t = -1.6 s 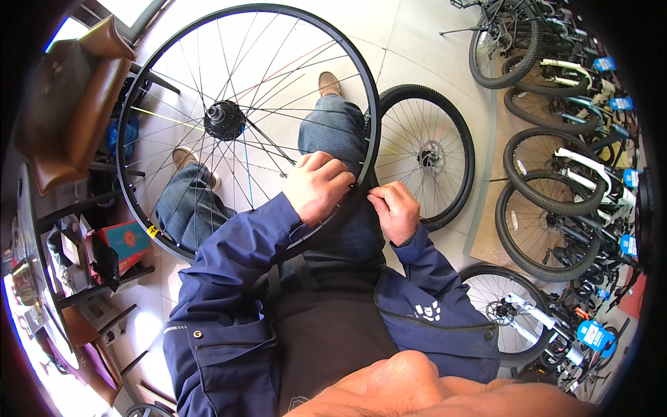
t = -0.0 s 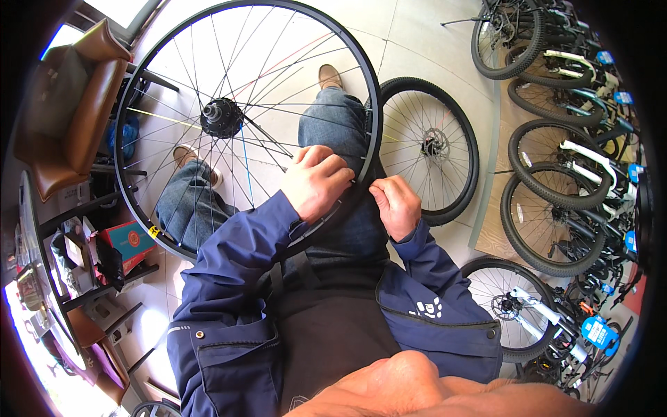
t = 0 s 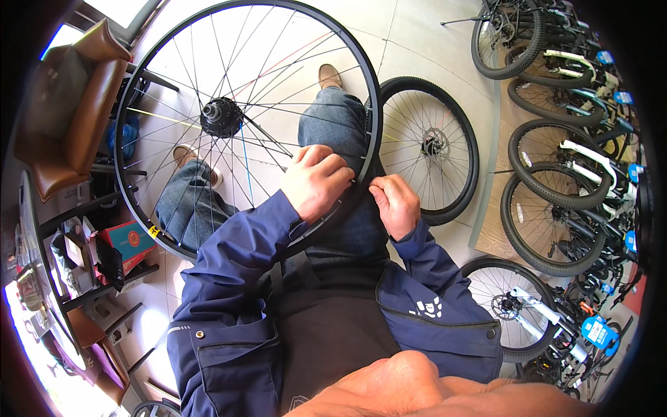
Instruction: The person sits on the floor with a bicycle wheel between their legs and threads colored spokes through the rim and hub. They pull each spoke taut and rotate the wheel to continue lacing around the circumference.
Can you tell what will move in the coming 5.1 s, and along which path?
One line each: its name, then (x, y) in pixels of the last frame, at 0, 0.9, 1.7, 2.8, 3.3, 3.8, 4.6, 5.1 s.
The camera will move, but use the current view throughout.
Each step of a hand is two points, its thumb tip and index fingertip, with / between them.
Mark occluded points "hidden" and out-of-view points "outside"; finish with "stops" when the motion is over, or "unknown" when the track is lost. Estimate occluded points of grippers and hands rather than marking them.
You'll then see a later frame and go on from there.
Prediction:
black bicycle wheel with colored spokes and no tire: (222, 119) (222, 118) (223, 117) (236, 112) (236, 111) (236, 110) (243, 110) (226, 131)
left hand: (343, 188)/(352, 174) (345, 187)/(354, 173) (347, 187)/(354, 173) (358, 186)/(360, 174) (362, 181)/(363, 169) (361, 182)/(364, 170) (344, 176)/(348, 160) (236, 177)/(238, 176)
right hand: (370, 189)/(376, 185) (369, 190)/(374, 184) (370, 189)/(374, 184) (381, 187)/(385, 186) (383, 187)/(385, 183) (384, 191)/(388, 185) (362, 59)/(364, 76) (386, 85)/(380, 101)

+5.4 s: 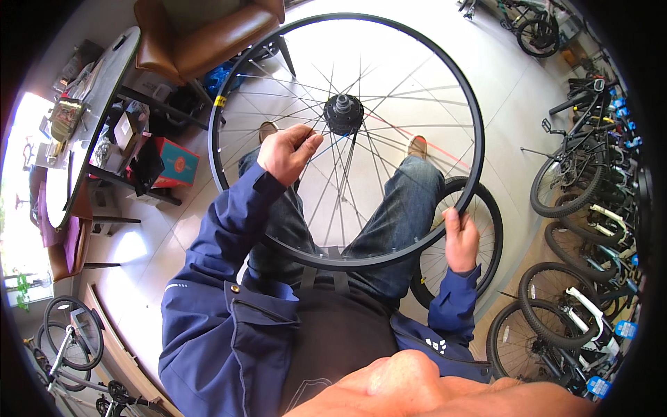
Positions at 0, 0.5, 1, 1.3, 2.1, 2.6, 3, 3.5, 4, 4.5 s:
black bicycle wheel with colored spokes and no tire: (343, 115) (352, 132) stops
left hand: (320, 140)/(314, 142) (330, 150)/(318, 149) (332, 155)/(322, 153) (332, 156)/(324, 153) (330, 156)/(322, 153) (329, 157)/(319, 156) stops
right hand: (449, 209)/(444, 219) (410, 191)/(400, 183) (379, 158)/(371, 139) (378, 154)/(374, 140) (381, 170)/(375, 151) (378, 187)/(378, 167) (394, 177)/(399, 162) (381, 190)/(382, 183) (391, 233)/(390, 230) (402, 233)/(399, 235)

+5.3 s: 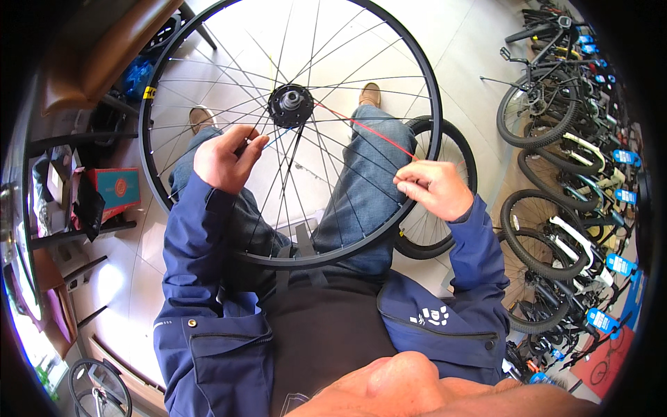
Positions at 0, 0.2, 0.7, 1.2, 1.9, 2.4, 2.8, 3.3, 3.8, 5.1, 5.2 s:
left hand: (263, 140)/(255, 139) (260, 140)/(253, 140) (263, 141)/(254, 139) (264, 141)/(255, 138) (266, 140)/(256, 138) (268, 141)/(258, 140) (258, 140)/(253, 140) (251, 137)/(247, 142) (252, 138)/(247, 144) stops
right hand: (403, 187)/(399, 181) (425, 155)/(421, 149) (431, 139)/(425, 131) (430, 143)/(424, 136) (428, 148)/(422, 135) (353, 157)/(336, 147) (326, 157)/(310, 150) (315, 157)/(311, 131) (311, 147)/(302, 132) (332, 125)/(319, 124) (332, 123)/(318, 123)

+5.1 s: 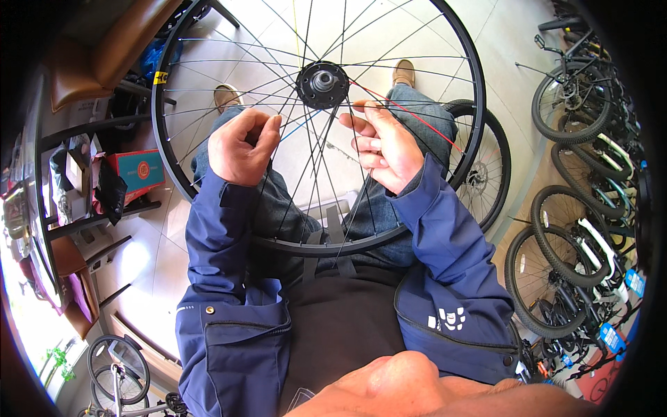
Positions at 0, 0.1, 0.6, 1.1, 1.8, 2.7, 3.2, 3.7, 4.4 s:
black bicycle wheel with colored spokes and no tire: (322, 85) (323, 86) (327, 92) (328, 95) stops
left hand: (278, 120)/(271, 129) (279, 120)/(271, 129) (281, 124)/(272, 131) (286, 126)/(276, 131) (285, 125)/(278, 131) (343, 156)/(352, 136) (351, 148)/(352, 137) (350, 149)/(351, 139) (355, 156)/(356, 144)
right hand: (367, 107)/(352, 105) (367, 105)/(351, 104) (379, 127)/(355, 123) (388, 151)/(369, 141) (387, 165)/(361, 157) (386, 167)/(358, 156) (416, 193)/(387, 181) (426, 215)/(426, 207) (409, 216)/(411, 213)

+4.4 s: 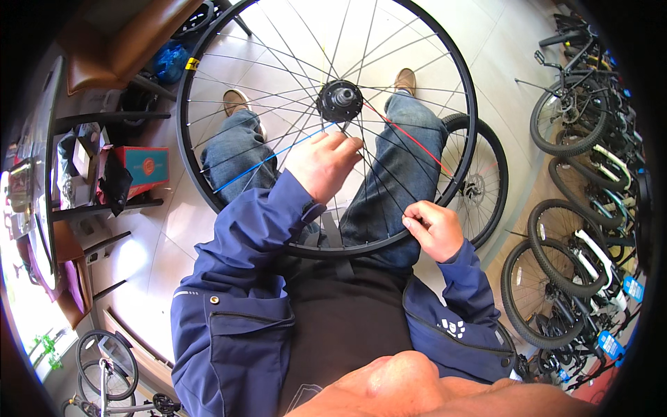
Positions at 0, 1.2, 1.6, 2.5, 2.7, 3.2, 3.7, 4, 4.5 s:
left hand: (358, 159)/(360, 148) (355, 210)/(350, 187) (359, 218)/(361, 193) (353, 225)/(350, 201) (349, 226)/(347, 202) stops
right hand: (407, 220)/(409, 217) (378, 224)/(380, 219) (380, 223)/(381, 218) (368, 231)/(371, 223) (364, 232)/(370, 222) (364, 231)/(369, 227) (363, 231)/(366, 226) stops

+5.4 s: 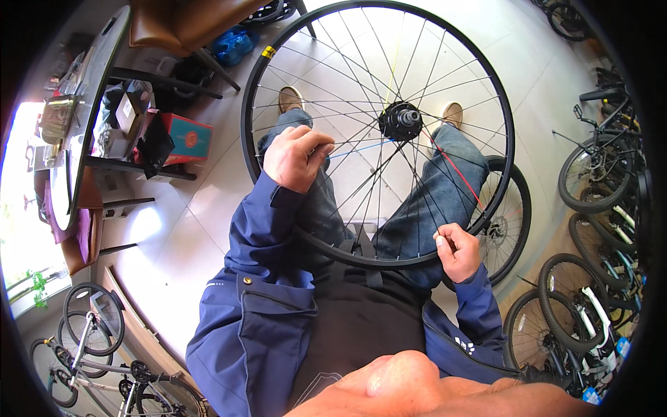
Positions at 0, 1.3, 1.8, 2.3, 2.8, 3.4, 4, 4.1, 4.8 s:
black bicycle wheel with colored spokes and no tire: (400, 122) (398, 122) (398, 122) (400, 122) (395, 121) (392, 110) stops
left hand: (331, 147)/(329, 140) (341, 150)/(338, 149) (338, 152)/(344, 142) (338, 156)/(341, 148) (333, 150)/(335, 140) (352, 151)/(364, 134) (414, 225)/(429, 219) (414, 225)/(428, 219) (401, 225)/(415, 221)
right hand: (441, 237)/(440, 237) (440, 236)/(438, 237) (443, 237)/(441, 235) (445, 236)/(443, 233) (456, 229)/(453, 224) (434, 236)/(431, 230) (469, 220)/(457, 221) (478, 224)/(466, 228) (463, 246)/(456, 240)

